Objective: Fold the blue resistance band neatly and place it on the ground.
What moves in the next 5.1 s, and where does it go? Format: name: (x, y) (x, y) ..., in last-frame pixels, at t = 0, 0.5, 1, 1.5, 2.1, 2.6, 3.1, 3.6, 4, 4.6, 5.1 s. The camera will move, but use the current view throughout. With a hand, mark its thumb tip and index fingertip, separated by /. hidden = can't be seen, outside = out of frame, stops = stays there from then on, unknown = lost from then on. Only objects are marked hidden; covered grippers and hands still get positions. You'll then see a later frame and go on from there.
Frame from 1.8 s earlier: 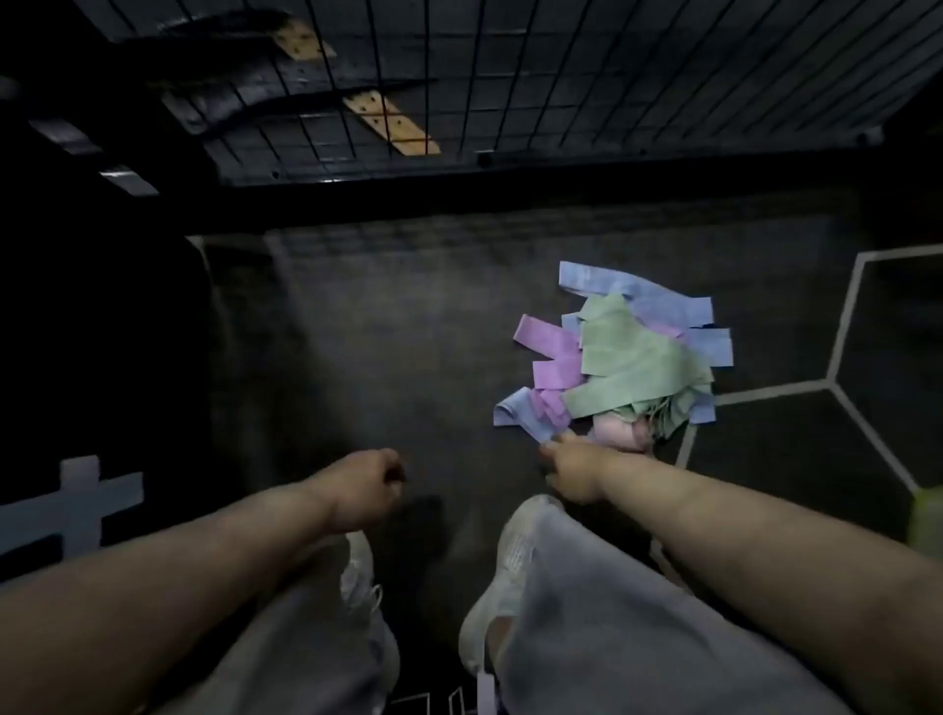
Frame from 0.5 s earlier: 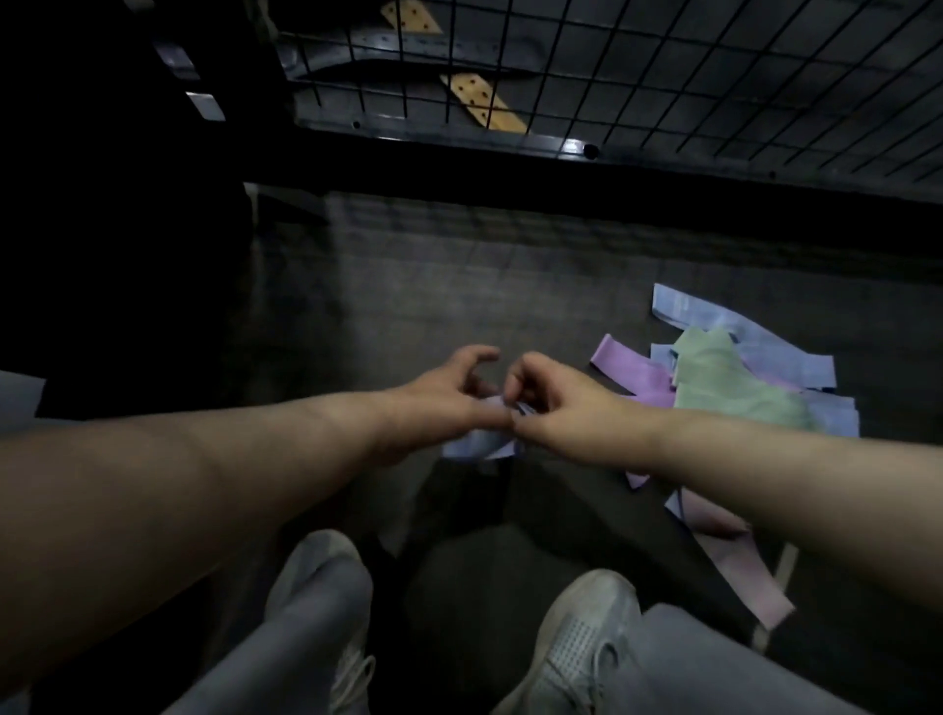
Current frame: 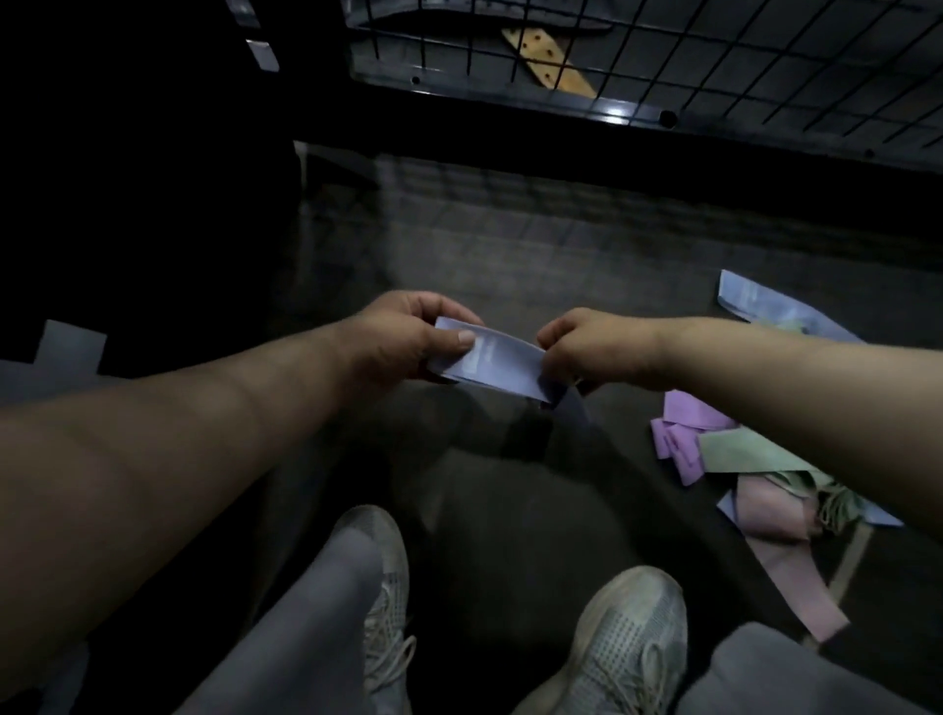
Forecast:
blue resistance band: (504, 364) (493, 352) (491, 330) (479, 348) (505, 352) (505, 352) (505, 352) (505, 352) (505, 352) (505, 352) hidden
blue resistance band: (781, 307) (781, 307) (781, 307) (781, 307) (781, 307) (781, 307) (807, 300) (499, 304) (489, 344) (489, 354) (473, 351)
left hand: (474, 345)/(478, 334) (411, 347)/(412, 301) (387, 312)/(392, 297) (375, 327)/(388, 309) (373, 353)/(345, 334) (466, 337)/(457, 304) (532, 303)/(542, 307) (506, 310)/(523, 328) (489, 361)/(503, 364) (396, 332)/(402, 333) (363, 340)/(370, 334)
right hand: (550, 389)/(544, 386) (572, 369)/(565, 367) (582, 355)/(585, 338) (595, 366)/(599, 345) (683, 361)/(692, 339) (707, 322)/(698, 319) (732, 288)/(756, 251) (510, 410)/(468, 361) (480, 379)/(470, 279) (545, 366)/(556, 364) (568, 352)/(574, 341)

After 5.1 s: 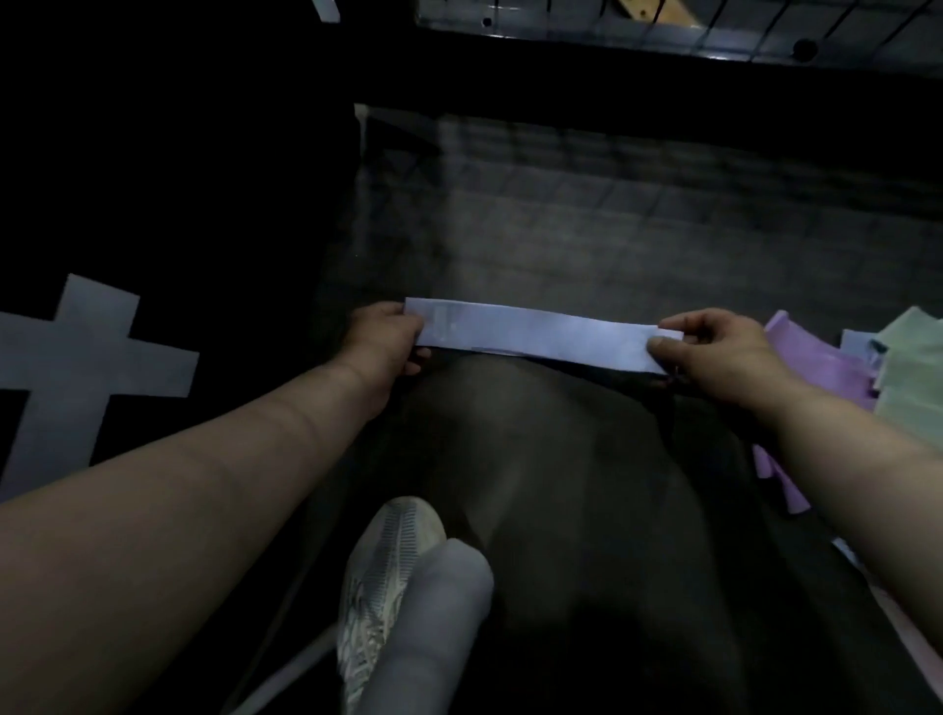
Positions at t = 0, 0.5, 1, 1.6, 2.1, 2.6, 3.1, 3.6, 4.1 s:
blue resistance band: (538, 335) (540, 335) (531, 339) (533, 338) (515, 334) stops
blue resistance band: (858, 345) (858, 345) (858, 345) (858, 345) (858, 345) (858, 345) (858, 345) outside outside
bunch of green resistance bands: (911, 376) (911, 376) (911, 376) (911, 376) (911, 376) (911, 376) outside (935, 463) (935, 463)
bunch of purple resistance bands: (813, 376) (813, 376) (813, 376) (813, 376) (813, 376) (813, 376) (837, 439) (848, 429) (825, 401)
left hand: (416, 318)/(423, 312) (421, 305)/(421, 306) (407, 305)/(401, 305) (431, 334)/(431, 290) (473, 348)/(459, 286) (765, 405)/(769, 352) (856, 416)/(843, 368) (838, 417)/(816, 384) (889, 346)/(859, 279)
right hand: (651, 342)/(660, 329) (657, 339)/(672, 323) (634, 373)/(640, 319) (638, 374)/(639, 326) (736, 384)/(756, 352) (892, 388)/(891, 378) outside/(937, 322) (874, 343)/(863, 330) outside

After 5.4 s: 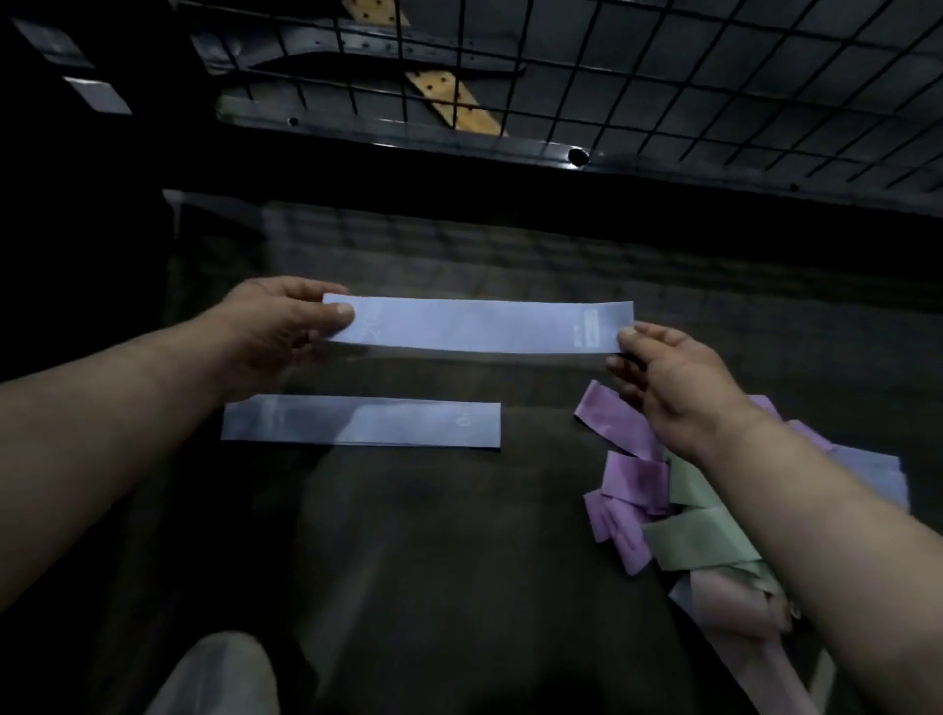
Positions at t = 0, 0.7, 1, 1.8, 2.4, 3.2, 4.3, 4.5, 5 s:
blue resistance band: (479, 324) (479, 447) (412, 523) (368, 422) (367, 419) (377, 422) hidden hidden hidden
bunch of green resistance bands: (704, 528) (704, 528) (704, 528) (704, 528) (704, 528) (704, 528) (704, 528) (800, 439) (795, 461)
bunch of purple resistance bands: (625, 475) (625, 475) (625, 475) (625, 475) (625, 475) (625, 475) (700, 462) (701, 451) (711, 361)
bunch of pink resistance bands: (744, 627) (744, 627) (744, 627) (744, 627) (744, 627) (744, 627) (744, 627) (744, 627) (722, 533)
left hand: (352, 316)/(355, 298) (324, 566)/(364, 536) (380, 471)/(389, 454) (214, 400)/(216, 397) (215, 414)/(216, 405) (246, 442)/(261, 382) (718, 533)/(697, 430) (706, 478)/(689, 459) (721, 374)/(722, 378)
right hand: (620, 334)/(625, 328) (456, 334)/(449, 332) (378, 465)/(388, 439) (454, 433)/(457, 433) (488, 402)/(491, 385) (481, 447)/(479, 394) (718, 493)/(700, 479) (713, 474)/(694, 466) (785, 501)/(798, 422)

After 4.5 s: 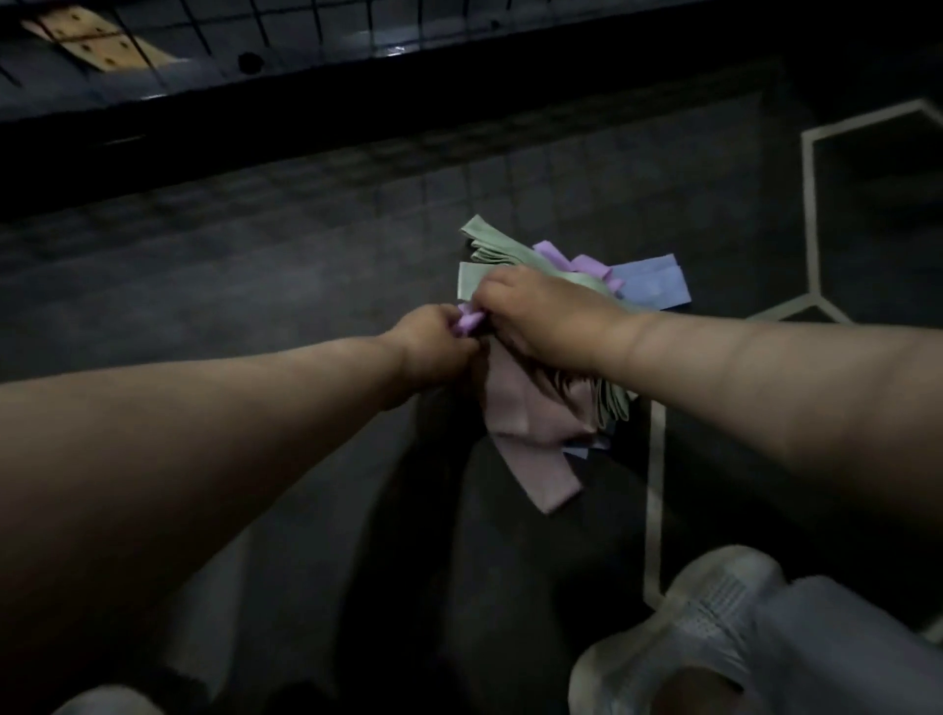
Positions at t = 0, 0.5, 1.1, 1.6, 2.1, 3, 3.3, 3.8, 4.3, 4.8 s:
blue resistance band: hidden hidden (526, 336) (526, 336) (496, 325) (556, 240) (512, 238) (414, 234) (319, 262) (94, 411)
bunch of green resistance bands: (538, 273) (564, 293) (557, 268) (554, 257) (343, 275) stops
bunch of purple resistance bands: (470, 320) (458, 232) (440, 240) (439, 235) (423, 255) (415, 275) stops
bunch of pink resistance bands: (530, 416) (523, 383) (526, 377) (122, 360) stops
left hand: (488, 343)/(479, 332) (466, 241)/(475, 244) (489, 270)/(422, 222) (472, 313)/(468, 256) (478, 327)/(432, 270) (472, 226)/(478, 213) (417, 196)/(435, 180) (277, 206)/(276, 173) (170, 255)/(181, 245) outside
right hand: (476, 337)/(472, 336) (557, 333)/(565, 257) (577, 299)/(625, 217) (627, 293)/(643, 206) (493, 331)/(526, 310) (504, 196)/(502, 210) (481, 239)/(444, 243) (503, 264)/(463, 265) (465, 251)/(449, 239) (251, 345)/(251, 325)

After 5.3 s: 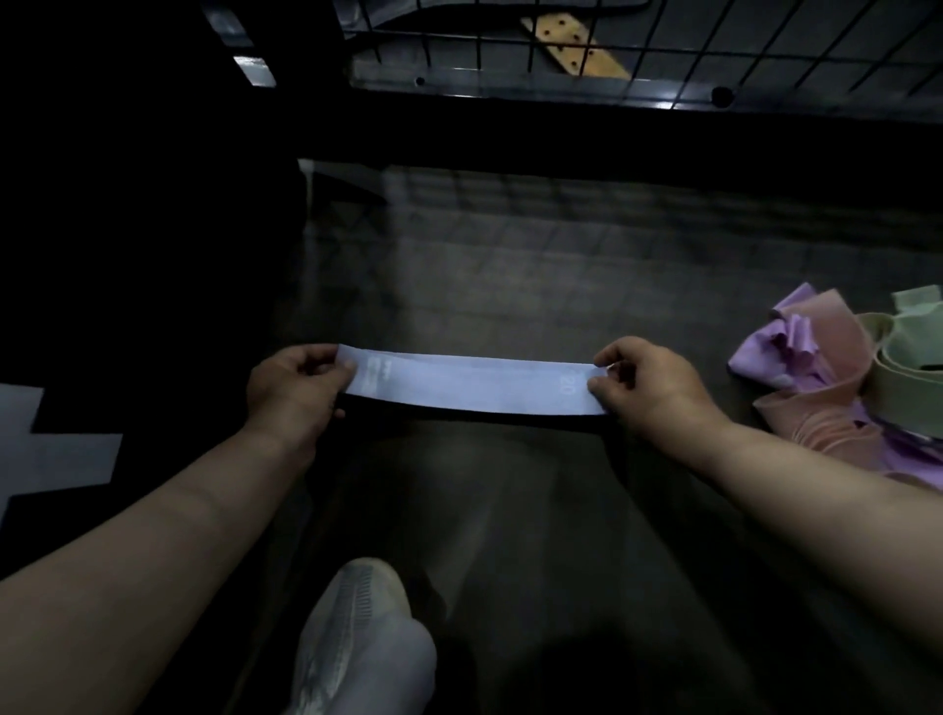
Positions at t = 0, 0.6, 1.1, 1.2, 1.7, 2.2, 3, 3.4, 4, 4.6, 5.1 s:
blue resistance band: (474, 385) (476, 379) (488, 379) (488, 379) (492, 378) (497, 325) (519, 295) (582, 298) stops
bunch of purple resistance bands: (778, 346) (778, 346) (778, 346) (778, 346) (778, 346) (778, 346) (778, 346) (778, 346) (903, 372) outside (833, 362)
bunch of pink resistance bands: (828, 391) (828, 391) (828, 391) (828, 391) (828, 391) (828, 391) (828, 391) (828, 391) outside (933, 508) (841, 526)
left hand: (353, 355)/(344, 345) (371, 396)/(357, 335) (374, 370)/(340, 335) (357, 361)/(340, 352) (375, 365)/(359, 358) (371, 310)/(366, 305) (404, 277)/(392, 272) (478, 283)/(446, 249) (863, 476)/(861, 347) (851, 451)/(850, 454) (857, 364)/(851, 371)
right hand: (592, 380)/(595, 366) (585, 405)/(588, 367) (595, 384)/(629, 363) (606, 375)/(627, 380) (599, 385)/(612, 389) (609, 337)/(618, 339) (633, 301)/(645, 306) (727, 391)/(731, 335) (904, 418)/(881, 409) outside (885, 467)/(894, 426)

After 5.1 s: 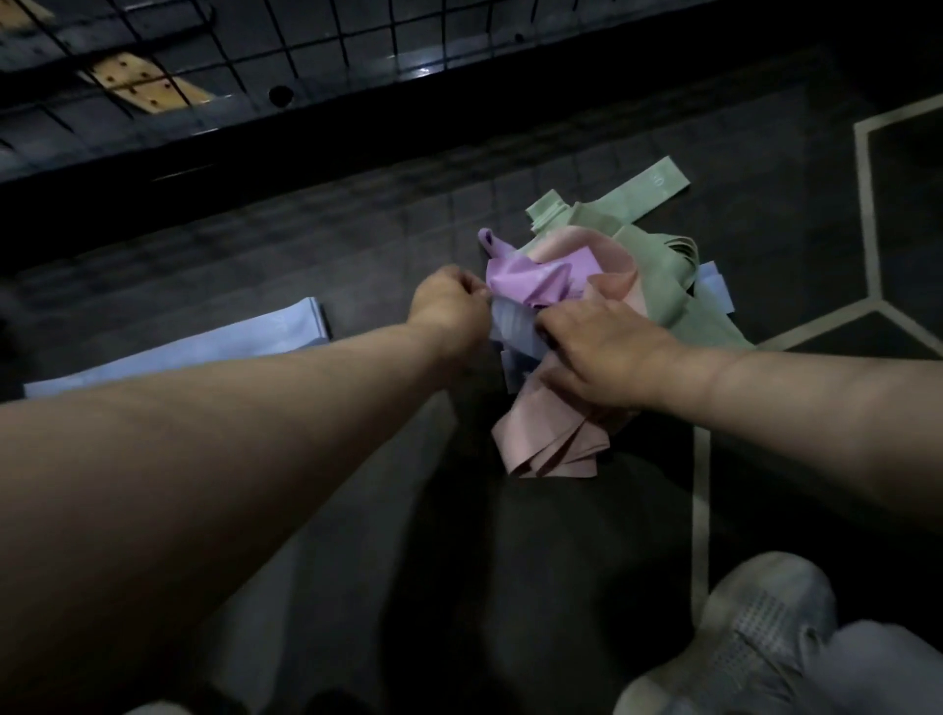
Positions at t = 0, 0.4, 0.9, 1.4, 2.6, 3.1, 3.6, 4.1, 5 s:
blue resistance band: (514, 327) (503, 292) (402, 282) (238, 356) (183, 361) (186, 363) (189, 366) (181, 365) (191, 343)
left hand: (486, 289)/(487, 297) (477, 245)/(486, 247) (257, 212)/(260, 190) (79, 372)/(76, 368) (86, 425)/(32, 375) (85, 424)/(56, 366) (38, 402)/(40, 398) (45, 411)/(52, 404) (129, 332)/(71, 299)
right hand: (538, 365)/(539, 326) (491, 327)/(495, 259) (485, 330)/(499, 318) (352, 315)/(364, 309) (298, 366)/(300, 298) (301, 354)/(295, 300) (298, 317)/(340, 323) (296, 321)/(315, 317) (462, 363)/(436, 289)

